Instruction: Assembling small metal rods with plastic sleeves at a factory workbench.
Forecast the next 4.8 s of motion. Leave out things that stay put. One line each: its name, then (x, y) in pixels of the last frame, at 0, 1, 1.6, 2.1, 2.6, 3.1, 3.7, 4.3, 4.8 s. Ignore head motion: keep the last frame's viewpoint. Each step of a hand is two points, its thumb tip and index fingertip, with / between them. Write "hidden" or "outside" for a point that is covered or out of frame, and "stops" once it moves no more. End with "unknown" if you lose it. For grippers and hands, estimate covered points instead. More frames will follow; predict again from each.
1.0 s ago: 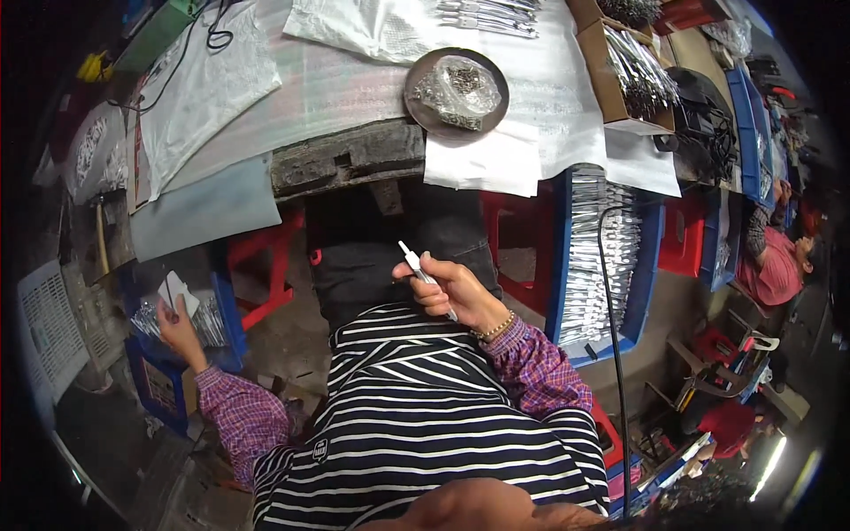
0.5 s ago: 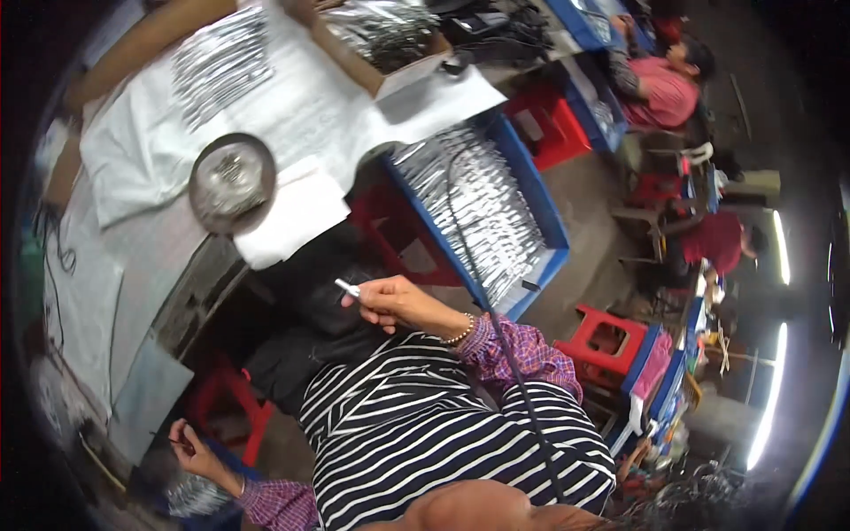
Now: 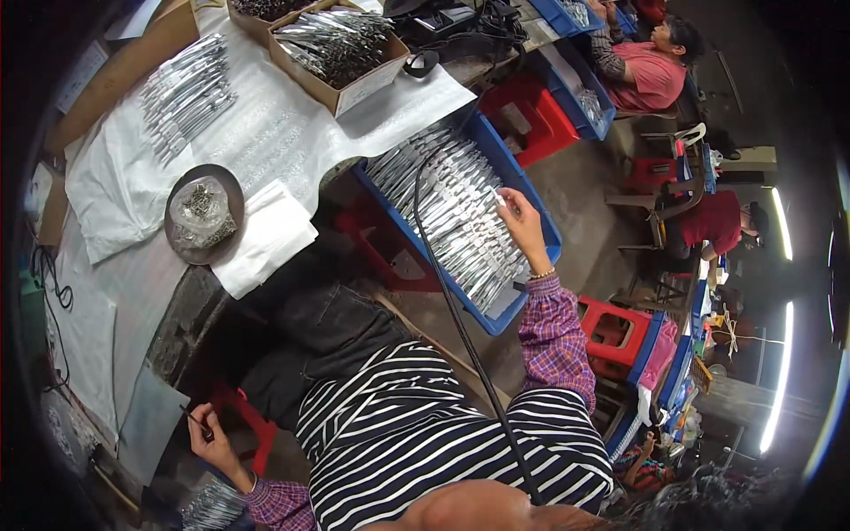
metal rod with white plastic sleeve: (505, 203) (479, 206) hidden hidden hidden hidden hidden hidden hidden
thin metal file with red handle: (195, 421) (212, 407) (220, 402) (217, 373) (151, 169) (159, 166) (107, 295) (201, 388) (217, 388)
metal rod with white plastic sleeve: hidden hidden hidden hidden hidden hidden (143, 270) (237, 365) (254, 362)
left hand: (208, 413)/(206, 408) (225, 405)/(224, 399) (234, 401)/(233, 398) (225, 368)/(221, 359) (153, 184)/(150, 173) (160, 168)/(156, 158) (130, 304)/(130, 304) (222, 400)/(218, 402) (238, 399)/(234, 399)
right hand: (497, 209)/(500, 195) (490, 208)/(483, 198) (499, 215)/(495, 200) (407, 321)/(381, 320) (350, 365)/(323, 368) (331, 350)/(307, 351) (324, 344)/(304, 347) (321, 339)/(302, 339) (317, 343)/(303, 342)

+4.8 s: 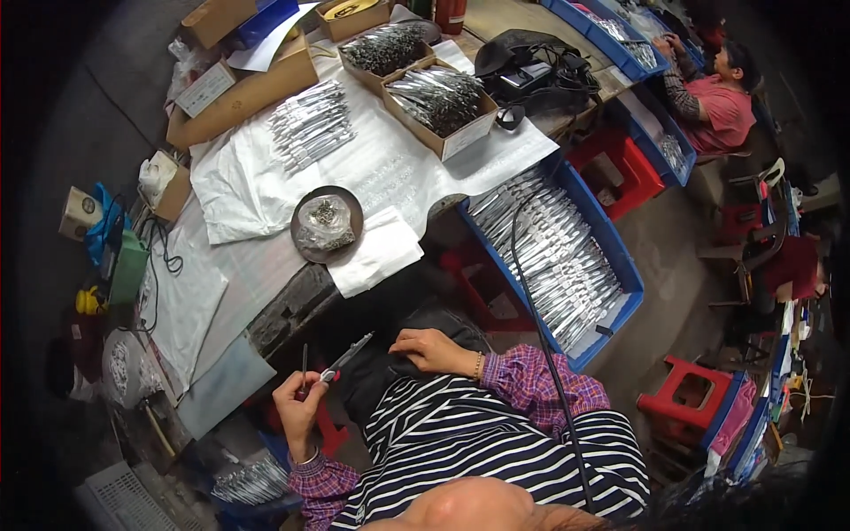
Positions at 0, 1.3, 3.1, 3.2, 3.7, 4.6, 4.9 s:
thin metal file with red handle: (304, 372) (379, 359) (379, 351) (379, 350) (386, 355) (369, 347) (381, 349)
metal rod with white plastic sleeve: (345, 358) (407, 360) (405, 355) stops
left hand: (321, 385)/(318, 385) (378, 376)/(373, 370) (395, 371)/(392, 372) (391, 369)/(388, 367) stops
right hand: (407, 356)/(394, 352) (410, 331)/(406, 328) (399, 372)/(393, 354) (399, 371)/(392, 355) (403, 365)/(396, 357) stops

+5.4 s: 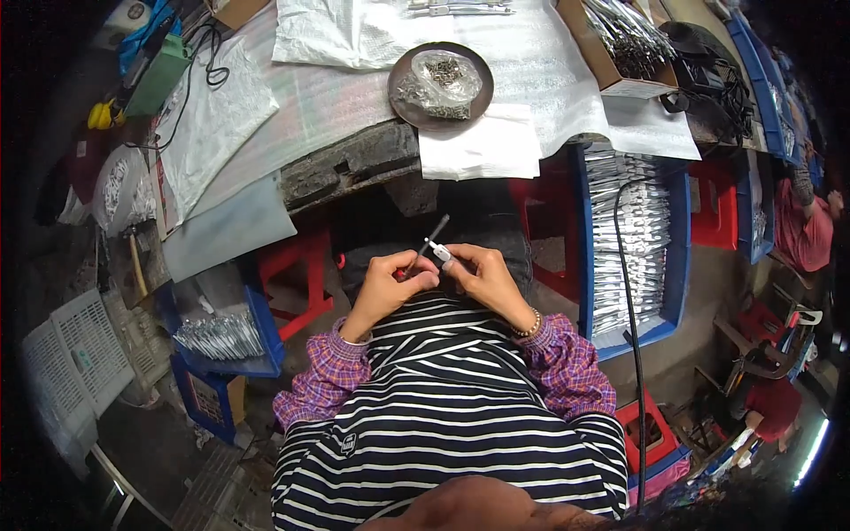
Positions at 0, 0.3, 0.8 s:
thin metal file with red handle: (422, 248) (373, 246) (357, 252)
left hand: (433, 276)/(430, 271) (369, 249)/(386, 273) (352, 246)/(363, 282)

